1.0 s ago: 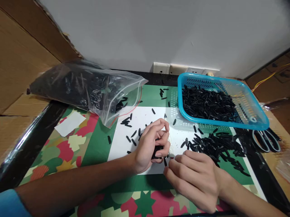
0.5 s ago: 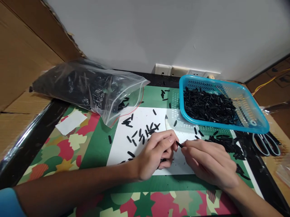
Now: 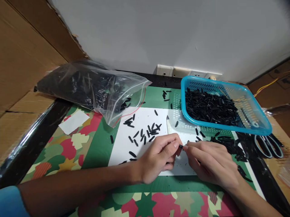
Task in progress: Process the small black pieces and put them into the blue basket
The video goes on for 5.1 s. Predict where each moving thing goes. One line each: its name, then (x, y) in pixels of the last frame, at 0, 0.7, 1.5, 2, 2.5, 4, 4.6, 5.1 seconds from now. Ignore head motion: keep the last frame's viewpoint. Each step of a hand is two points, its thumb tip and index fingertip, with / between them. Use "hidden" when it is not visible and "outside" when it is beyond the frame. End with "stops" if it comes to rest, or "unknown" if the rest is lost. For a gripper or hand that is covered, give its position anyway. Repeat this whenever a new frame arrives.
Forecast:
left hand: (183, 141)/(175, 155) (182, 144)/(177, 151) (181, 139)/(177, 150) (180, 136)/(177, 148) (181, 137)/(173, 151) (180, 135)/(176, 148) (180, 137)/(173, 148) (180, 139)/(173, 148)
right hand: (192, 152)/(184, 153) (190, 146)/(186, 144) (189, 146)/(187, 147) (190, 144)/(185, 145) (189, 143)/(185, 145) (187, 147)/(186, 149) (188, 145)/(184, 146) (190, 146)/(185, 147)

